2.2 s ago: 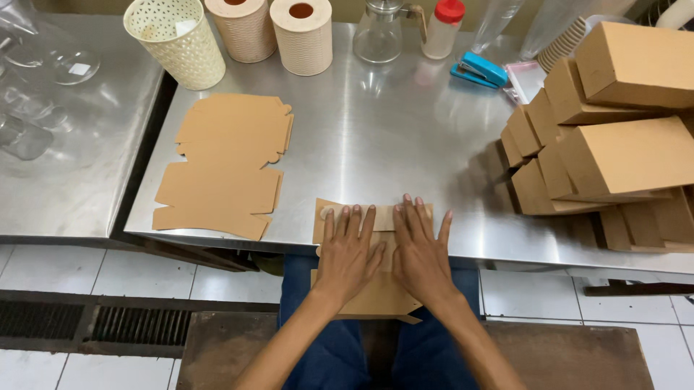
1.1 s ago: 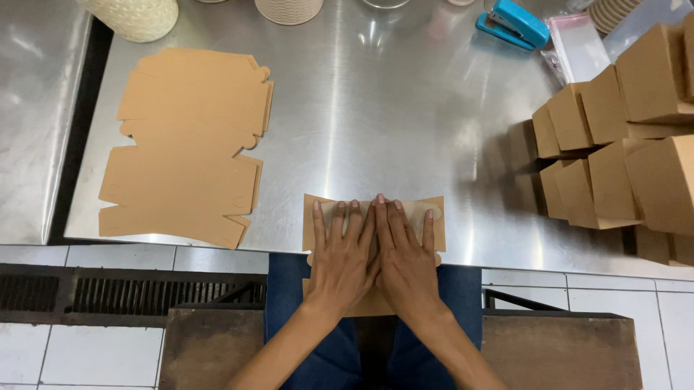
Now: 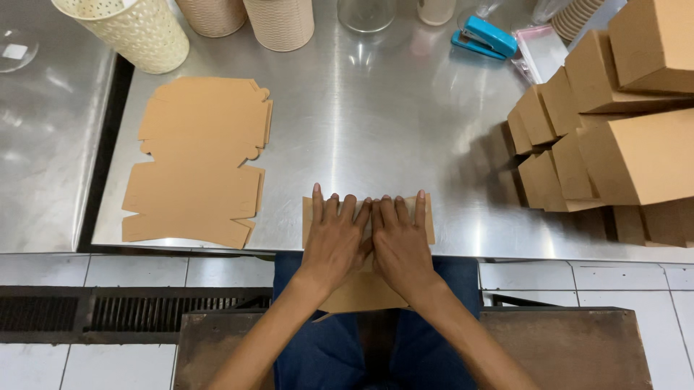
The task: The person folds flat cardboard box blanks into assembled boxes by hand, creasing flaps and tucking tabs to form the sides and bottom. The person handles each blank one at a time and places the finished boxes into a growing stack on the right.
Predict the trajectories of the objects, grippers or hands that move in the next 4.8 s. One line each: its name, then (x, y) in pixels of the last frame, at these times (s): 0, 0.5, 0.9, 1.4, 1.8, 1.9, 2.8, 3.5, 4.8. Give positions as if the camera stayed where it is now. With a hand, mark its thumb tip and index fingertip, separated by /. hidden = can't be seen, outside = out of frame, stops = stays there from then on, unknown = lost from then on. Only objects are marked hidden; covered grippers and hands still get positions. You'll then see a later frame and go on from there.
brown cardboard box blank: (367, 251) (367, 260) (371, 238) (372, 223) (359, 203) (363, 201) (358, 191) (353, 181) (359, 188)
left hand: (373, 242)/(367, 203) (355, 243)/(357, 211) (355, 186)/(358, 192) (359, 267)/(372, 258) (373, 303)/(367, 268) (383, 286)/(379, 253) (404, 259)/(400, 212) (400, 253)/(398, 207) (403, 261)/(403, 213)
right hand: (382, 238)/(376, 204) (393, 233)/(381, 206) (412, 186)/(409, 173) (426, 256)/(417, 255) (448, 281)/(448, 240) (449, 257)/(452, 232) (414, 231)/(404, 221) (417, 233)/(403, 199) (407, 246)/(416, 219)

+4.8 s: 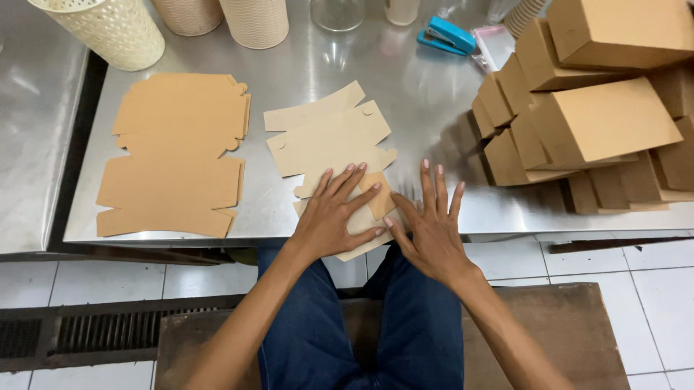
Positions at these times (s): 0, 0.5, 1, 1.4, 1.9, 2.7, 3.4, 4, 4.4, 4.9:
left hand: (383, 234)/(380, 190) (380, 226)/(378, 183) (381, 231)/(380, 186) (378, 232)/(379, 189) (378, 217)/(377, 189) (387, 219)/(377, 191) (387, 235)/(384, 194) (393, 235)/(386, 191) (387, 234)/(377, 187) (386, 237)/(376, 193)
right hand: (386, 220)/(393, 196) (385, 225)/(391, 196) (389, 196)/(393, 210) (391, 183)/(398, 191) (379, 181)/(398, 187) (379, 176)/(397, 186) (398, 198)/(410, 196) (398, 200)/(411, 195) (382, 177)/(405, 191) (376, 169)/(404, 188)

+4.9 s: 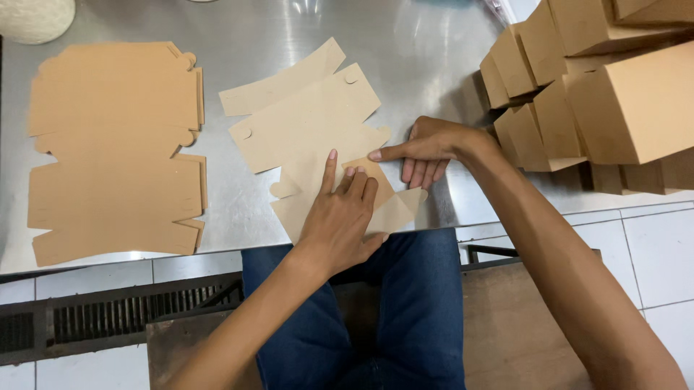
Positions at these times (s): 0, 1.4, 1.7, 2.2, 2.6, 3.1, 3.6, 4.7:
brown cardboard box blank: (318, 151) (331, 170) (329, 166) (323, 160) (322, 158) (321, 155) (320, 156) (332, 185)
left hand: (384, 236)/(370, 184) (314, 250)/(330, 213) (315, 245)/(328, 222) (317, 237)/(318, 225) (305, 243)/(320, 224) (304, 253)/(324, 233) (313, 243)/(327, 232) (324, 265)/(317, 227)
right hand: (370, 160)/(403, 179) (383, 168)/(407, 186) (383, 169)/(406, 187) (384, 164)/(403, 185) (384, 155)/(402, 184) (382, 146)/(402, 179) (381, 144)/(401, 180) (410, 182)/(394, 183)

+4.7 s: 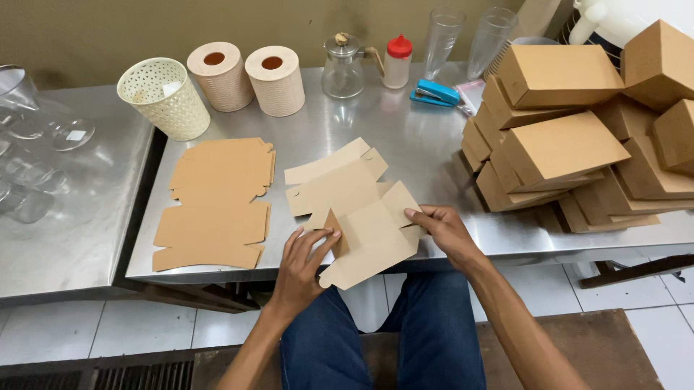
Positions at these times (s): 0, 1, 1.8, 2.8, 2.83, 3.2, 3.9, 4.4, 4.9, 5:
brown cardboard box blank: (354, 210) (367, 240) stops
left hand: (346, 265)/(342, 233) (325, 218)/(286, 202) (375, 232)/(371, 193) (367, 218)/(363, 199) (367, 218)/(364, 199) (366, 217)/(363, 198) (374, 219)/(363, 197) (375, 224)/(365, 201) stops
right hand: (407, 211)/(398, 216) (404, 207)/(410, 196) (394, 194)/(379, 195) (385, 195)/(391, 199) (385, 196)/(391, 199) (384, 196)/(390, 199) (382, 196)/(389, 199) (398, 191)/(392, 187) (398, 219)/(383, 203) (395, 220)/(380, 201)

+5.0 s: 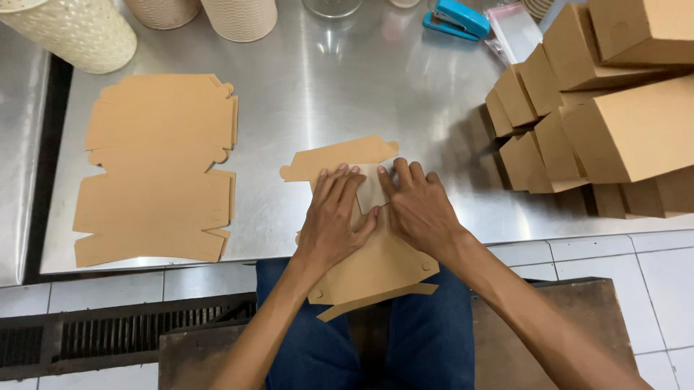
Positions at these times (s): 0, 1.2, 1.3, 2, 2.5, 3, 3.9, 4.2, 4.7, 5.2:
left hand: (377, 208)/(367, 175) (363, 204)/(369, 176) (363, 204)/(366, 175) (360, 209)/(368, 177) (360, 210)/(367, 176) (358, 213)/(367, 177) (357, 211)/(366, 174) (357, 210)/(366, 174) (358, 209)/(365, 173) (342, 203)/(348, 168)
right hand: (399, 201)/(379, 174) (401, 227)/(385, 189) (394, 227)/(384, 186) (389, 206)/(384, 193) (369, 225)/(383, 188) (387, 199)/(384, 173) (364, 208)/(377, 167) (366, 209)/(377, 169) (367, 219)/(382, 185) (366, 222)/(382, 179)

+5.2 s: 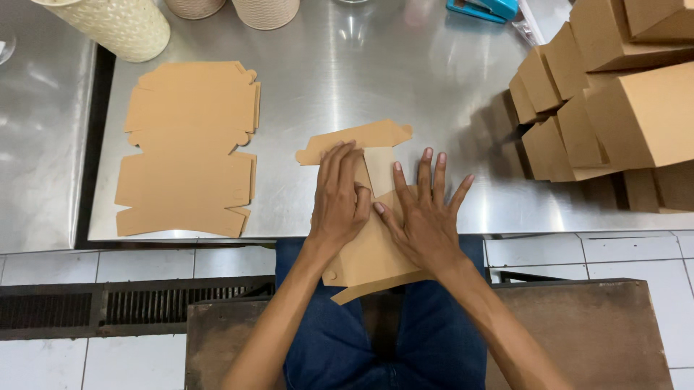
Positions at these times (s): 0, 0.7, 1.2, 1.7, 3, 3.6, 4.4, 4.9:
left hand: (355, 186)/(362, 152) (383, 204)/(399, 171) (307, 184)/(308, 156) (363, 225)/(338, 190) (360, 207)/(356, 184) (340, 195)/(329, 160) (361, 192)/(337, 184) (355, 211)/(332, 181)
right hand: (379, 205)/(395, 163) (437, 207)/(437, 178) (395, 209)/(394, 188) (389, 212)/(392, 186) (389, 203)/(375, 163) (361, 202)/(356, 175) stops

